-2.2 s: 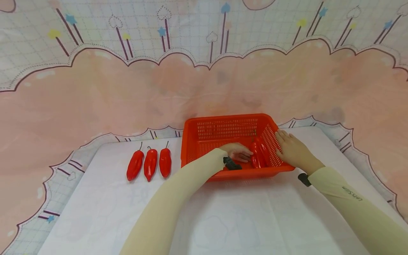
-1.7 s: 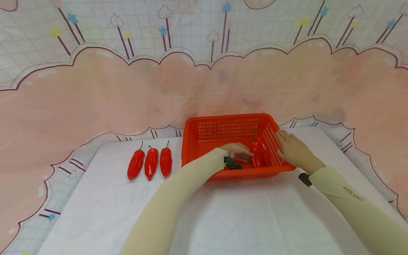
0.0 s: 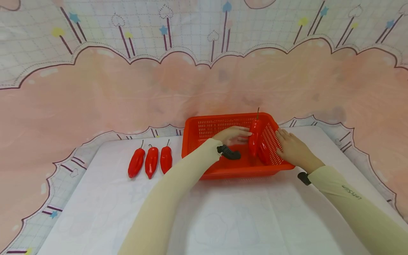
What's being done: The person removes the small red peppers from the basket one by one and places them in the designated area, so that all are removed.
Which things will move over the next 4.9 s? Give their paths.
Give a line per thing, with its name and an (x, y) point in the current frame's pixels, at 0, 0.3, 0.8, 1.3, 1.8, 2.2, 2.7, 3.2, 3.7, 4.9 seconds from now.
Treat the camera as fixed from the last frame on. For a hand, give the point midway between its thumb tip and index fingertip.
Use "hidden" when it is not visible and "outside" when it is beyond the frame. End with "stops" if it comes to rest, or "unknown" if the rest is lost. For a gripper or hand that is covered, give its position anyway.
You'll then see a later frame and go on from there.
small red pepper: (255, 137) (252, 134) (241, 132) (227, 132) (209, 139) (192, 142) (163, 144) (137, 144) (117, 150) (119, 162)
left hand: (247, 132) (243, 128) (231, 126) (217, 127) (198, 134) (181, 137) (153, 138) (126, 141) (108, 145) (115, 158)

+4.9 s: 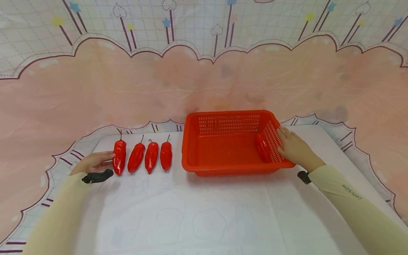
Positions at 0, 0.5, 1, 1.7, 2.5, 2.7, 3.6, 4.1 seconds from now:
left hand: (115, 153) (113, 151) (112, 152) (111, 155) (105, 153) (102, 151) (120, 127) (160, 129)

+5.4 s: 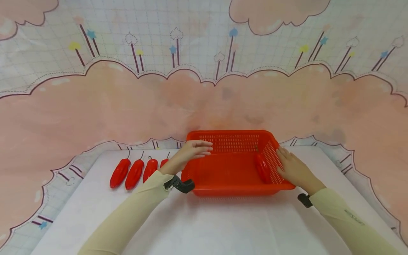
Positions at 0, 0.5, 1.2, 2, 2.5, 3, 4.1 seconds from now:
left hand: (207, 146) (223, 145) (235, 144) (249, 149) (255, 153) (253, 155) (255, 158)

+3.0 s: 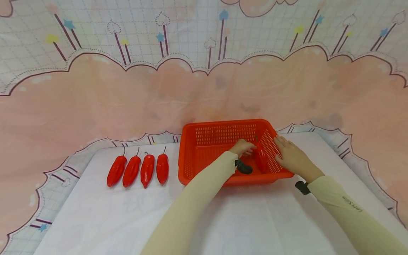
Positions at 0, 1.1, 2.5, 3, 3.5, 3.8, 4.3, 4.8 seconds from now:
small red pepper: (261, 159) (262, 159) (265, 160) (265, 160) (262, 157) (259, 153) (250, 142) (240, 141)
left hand: (250, 146) (253, 149) (259, 156) (258, 156) (258, 153) (253, 146) (242, 135) (232, 133)

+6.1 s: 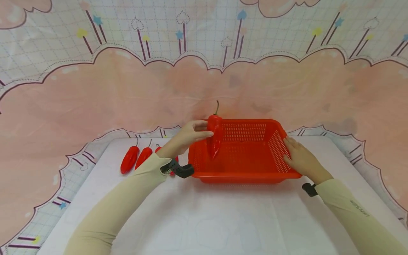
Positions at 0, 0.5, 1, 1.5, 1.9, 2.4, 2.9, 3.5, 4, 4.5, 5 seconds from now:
small red pepper: (214, 136) (196, 137) (178, 139) (159, 142) (143, 143) (127, 148) (117, 151) (113, 156) (114, 160) (116, 160) (117, 160)
left hand: (207, 128) (189, 129) (171, 132) (149, 134) (135, 136) (119, 140) (109, 144) (107, 149) (106, 153) (109, 154) (111, 154)

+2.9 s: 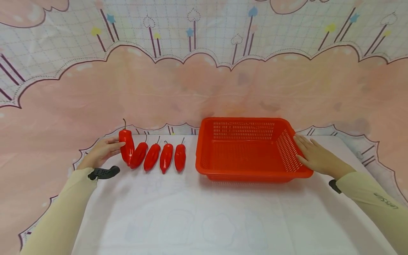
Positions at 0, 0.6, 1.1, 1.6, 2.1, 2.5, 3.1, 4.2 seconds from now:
small red pepper: (127, 147) (123, 151) (124, 155) (125, 156) (127, 156) stops
left hand: (120, 140) (118, 144) (117, 149) (119, 149) (121, 150) (121, 151) (123, 150) (115, 146)

